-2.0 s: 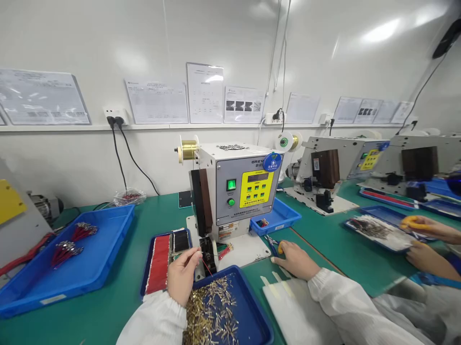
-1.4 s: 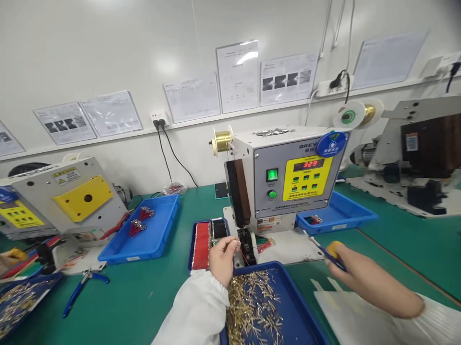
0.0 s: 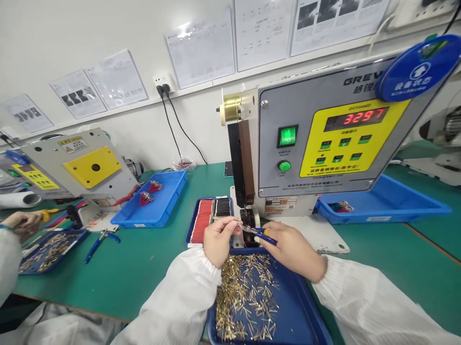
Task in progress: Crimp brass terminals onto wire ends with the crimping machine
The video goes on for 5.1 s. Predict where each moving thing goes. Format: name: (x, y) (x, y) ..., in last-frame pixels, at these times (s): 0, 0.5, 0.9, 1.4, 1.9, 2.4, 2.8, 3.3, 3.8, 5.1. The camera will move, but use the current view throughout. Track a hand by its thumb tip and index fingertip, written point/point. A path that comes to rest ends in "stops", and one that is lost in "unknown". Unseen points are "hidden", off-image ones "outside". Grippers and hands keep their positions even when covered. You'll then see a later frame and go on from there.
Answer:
short red wire with brass terminal: (238, 226) (238, 226) (238, 227) (238, 228) (238, 228) (240, 228) (239, 230) (245, 233) stops

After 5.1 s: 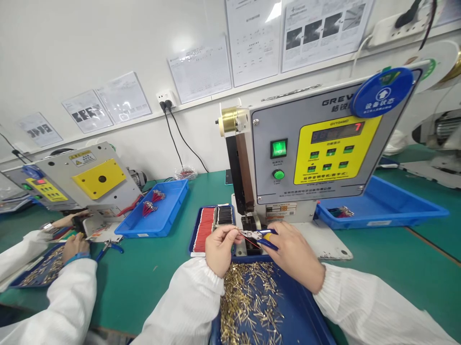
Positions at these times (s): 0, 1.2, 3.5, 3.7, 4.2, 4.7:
blue-handled cutting pliers: (262, 238) (263, 238) (396, 267) stops
short red wire with brass terminal: (249, 241) (248, 241) (251, 223) (247, 220) (244, 219) (241, 217)
right hand: (263, 242)/(264, 239) (262, 243)/(267, 243) (252, 212)/(254, 217) stops

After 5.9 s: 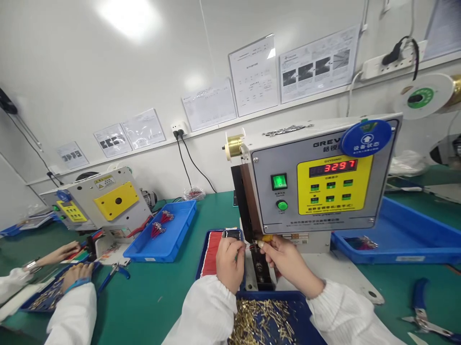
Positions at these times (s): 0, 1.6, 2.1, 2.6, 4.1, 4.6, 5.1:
blue-handled cutting pliers: (428, 320) hidden hidden hidden hidden hidden (272, 270)
short red wire with brass terminal: (252, 246) hidden hidden (282, 264) hidden hidden hidden
left hand: (240, 247)/(246, 248) (238, 250)/(243, 242) (229, 241)/(235, 242) (233, 243)/(238, 245) (241, 259)/(250, 266) (244, 261)/(253, 260) (246, 258)/(252, 263)

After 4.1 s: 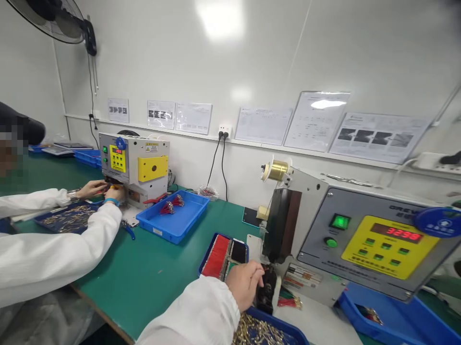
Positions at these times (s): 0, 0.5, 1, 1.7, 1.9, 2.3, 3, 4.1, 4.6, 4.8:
blue-handled cutting pliers: hidden hidden (290, 292) (293, 286) (293, 287) (294, 286) (293, 288) (294, 291) (325, 324) outside
short thin lead wire: (262, 272) (266, 271) (266, 277) (267, 273) (267, 276) (270, 274) (270, 274) (270, 277) (264, 272) (259, 262)
left hand: (260, 269)/(265, 279) (261, 271)/(269, 275) (263, 269)/(266, 277) (268, 269)/(264, 278) (267, 270)/(264, 280) (269, 270)/(267, 278) (269, 272)/(268, 281) (272, 272)/(267, 280) (268, 264)/(263, 273) (260, 255)/(256, 260)

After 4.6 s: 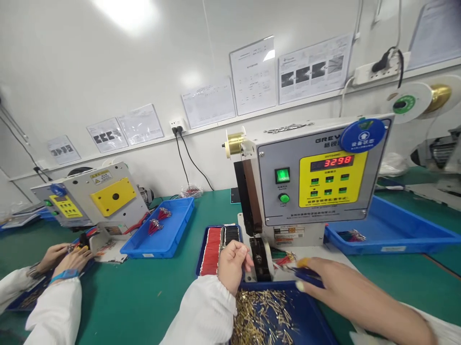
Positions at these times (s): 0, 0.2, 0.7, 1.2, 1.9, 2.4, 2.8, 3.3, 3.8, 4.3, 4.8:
blue-handled cutting pliers: (305, 275) (333, 281) (400, 295) stops
short thin lead wire: (246, 252) (240, 244) hidden hidden hidden hidden hidden hidden hidden hidden hidden
small brass terminal: hidden hidden hidden hidden (257, 290) (270, 288) (263, 247) (258, 235) stops
left hand: (246, 243)/(247, 252) (238, 237)/(240, 242) (232, 235)/(232, 239) (231, 234)/(233, 236) (231, 248)/(235, 250) (231, 246)/(233, 248) (231, 239)/(235, 242) (231, 237)/(233, 241) (243, 236)/(246, 236) (245, 238)/(250, 236) (246, 238)/(250, 236)

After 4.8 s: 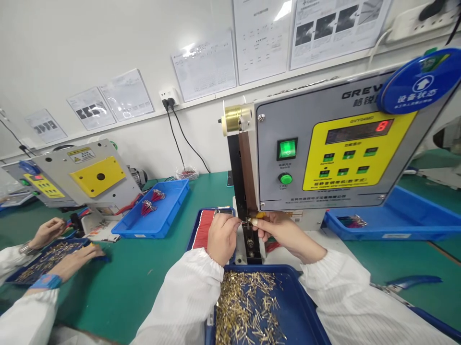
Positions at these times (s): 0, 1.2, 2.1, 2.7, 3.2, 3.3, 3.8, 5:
small brass terminal: (249, 220) (249, 221) (248, 220) (251, 221) (281, 234) (282, 233) (283, 235) hidden
short green wire: (241, 221) (242, 221) (242, 221) (245, 222) (271, 232) (271, 231) (273, 233) (274, 235)
right hand: (251, 220)/(255, 226) (252, 219)/(256, 226) (254, 220)/(261, 227) (258, 218)/(263, 226) (289, 231)/(289, 235) (288, 229)/(290, 235) (288, 231)/(288, 237) (263, 294)/(270, 297)

